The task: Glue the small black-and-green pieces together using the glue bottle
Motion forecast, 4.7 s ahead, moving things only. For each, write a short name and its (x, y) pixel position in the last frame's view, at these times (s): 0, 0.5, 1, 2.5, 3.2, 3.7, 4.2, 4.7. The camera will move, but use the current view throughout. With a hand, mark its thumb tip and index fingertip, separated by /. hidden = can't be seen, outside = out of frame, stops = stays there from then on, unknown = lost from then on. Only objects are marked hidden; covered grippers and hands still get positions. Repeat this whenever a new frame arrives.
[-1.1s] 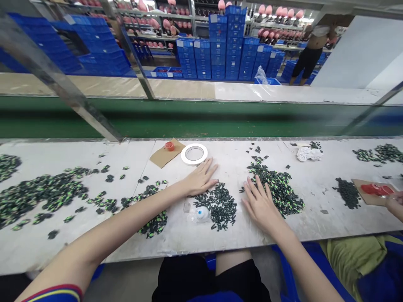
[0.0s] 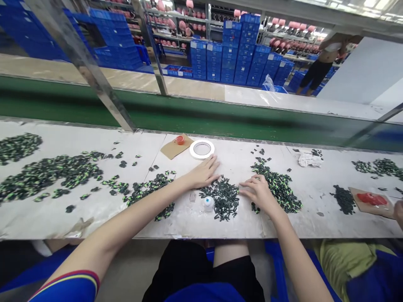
glue bottle with blue nozzle: (208, 204) (208, 204) (208, 204) (234, 206) (247, 214) (234, 218) stops
small black-and-green piece: hidden (243, 189) (241, 180) hidden hidden (210, 218) (211, 217) hidden
left hand: (221, 176)/(220, 162) (225, 178)/(231, 178) (244, 186)/(239, 192) (175, 188)/(180, 190) (204, 213)/(209, 209) (207, 218)/(208, 215) (207, 218)/(209, 217) unknown
right hand: (241, 189)/(238, 185) (244, 184)/(242, 186) (244, 180)/(241, 180) (226, 213)/(233, 208) (249, 209)/(248, 211) (234, 212)/(235, 217) (231, 212)/(233, 220) (232, 211)/(234, 221)

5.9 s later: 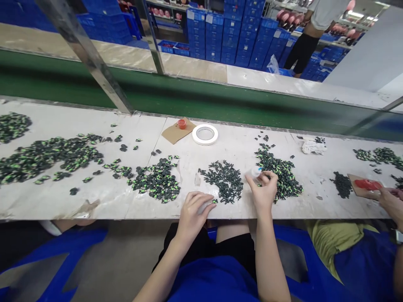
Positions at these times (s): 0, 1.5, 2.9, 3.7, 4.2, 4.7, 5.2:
glue bottle with blue nozzle: (256, 175) (254, 174) (254, 174) (254, 175) (257, 193) (242, 199) (232, 199)
small black-and-green piece: (215, 201) (219, 205) (228, 214) hidden hidden hidden hidden
left hand: (215, 203)/(216, 198) (216, 206)/(220, 205) (228, 216)/(231, 210) (176, 175)/(176, 180) (211, 198)/(211, 201) (207, 199)/(209, 195) (207, 198)/(209, 194)
right hand: (247, 175)/(263, 174) (223, 205)/(221, 209) (229, 214)/(232, 223) (246, 175)/(253, 169) (250, 195)/(254, 190) (233, 198)/(235, 196) (229, 194)/(230, 201)

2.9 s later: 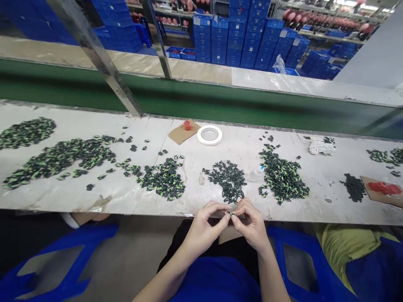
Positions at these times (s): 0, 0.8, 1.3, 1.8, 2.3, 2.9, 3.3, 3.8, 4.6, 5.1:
glue bottle with blue nozzle: (257, 174) (257, 175) (260, 193) (244, 199) (235, 198) (233, 199) (234, 198) (259, 190) (257, 174) (257, 174)
left hand: (230, 215)/(234, 210) (180, 174)/(180, 180) (214, 197)/(214, 200) (210, 198)/(213, 195) (210, 197)/(212, 193) (210, 196)/(212, 194) (210, 197)/(212, 194) (210, 198)/(212, 195) (210, 199)/(214, 199) (212, 204)/(214, 198)
right hand: (231, 214)/(234, 222) (250, 175)/(257, 170) (253, 195)/(258, 190) (235, 198)/(237, 196) (231, 194)/(232, 201) (230, 193)/(233, 204) (232, 192)/(232, 202) (258, 186)/(258, 185) (242, 201)/(236, 203) (248, 199)/(245, 201)

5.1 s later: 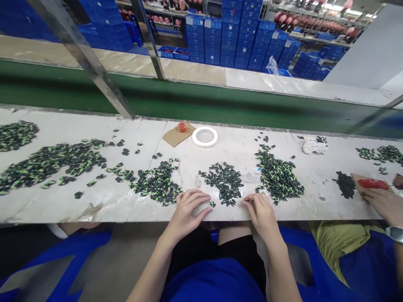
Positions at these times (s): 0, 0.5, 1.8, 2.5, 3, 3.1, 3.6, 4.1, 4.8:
small black-and-green piece: (213, 204) (214, 207) (222, 212) hidden hidden hidden hidden hidden hidden
tiny black piece: (242, 200) (235, 204) (224, 212) hidden hidden hidden hidden hidden hidden
left hand: (209, 207)/(211, 201) (210, 205)/(214, 206) (218, 215)/(222, 213) (228, 210)/(226, 192) (196, 194)/(198, 188) stops
right hand: (245, 201)/(242, 202) (236, 204)/(233, 204) (224, 215)/(225, 222) (284, 193)/(280, 192) (261, 143)/(263, 133) (257, 144)/(259, 132) (259, 140)/(256, 141) unknown

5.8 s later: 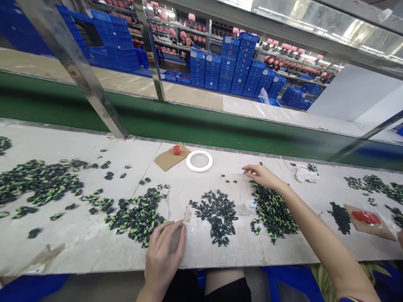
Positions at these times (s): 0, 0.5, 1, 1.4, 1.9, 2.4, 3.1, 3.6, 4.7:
glue bottle with blue nozzle: (248, 207) (248, 207) (259, 217) (278, 238) (254, 241) (229, 239) (221, 233) stops
left hand: (182, 228)/(186, 224) (172, 222)/(177, 218) (165, 186)/(172, 185) (180, 207)/(186, 210) (197, 230)/(198, 226) (192, 232)/(196, 223) stops
right hand: (246, 173)/(239, 171) (247, 218)/(248, 199) (253, 220)/(259, 216) (280, 241)/(270, 231) (251, 242)/(252, 232) (228, 236)/(230, 236) (221, 233)/(224, 234) stops

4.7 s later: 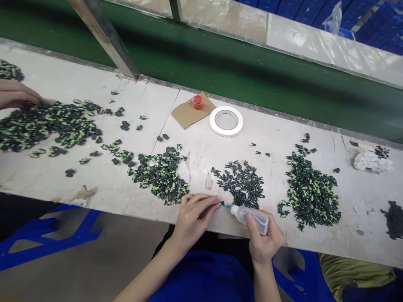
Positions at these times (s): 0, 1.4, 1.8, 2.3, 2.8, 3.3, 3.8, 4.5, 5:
glue bottle with blue nozzle: (250, 218) (290, 188) stops
small black-and-green piece: (222, 202) (222, 206) (234, 226) (245, 252) (244, 250) (241, 248) (243, 244) (271, 231) hidden
tiny black piece: (268, 154) (272, 154) (264, 179) (246, 240) (245, 240) (240, 240) hidden hidden hidden
left hand: (217, 203)/(222, 200) (218, 207)/(219, 207) (230, 230)/(235, 225) (239, 252)/(254, 250) (240, 254)/(248, 250) (236, 253)/(243, 250) (238, 247)/(245, 241) (234, 238)/(240, 225) (172, 204)/(175, 196)
right hand: (247, 213)/(248, 213) (270, 152)/(274, 154) (328, 232)/(325, 215) (250, 258)/(245, 251) (246, 257)/(249, 241) (239, 251)/(247, 245) (246, 250)/(254, 232) (275, 237)/(279, 224) (303, 201)/(307, 190)

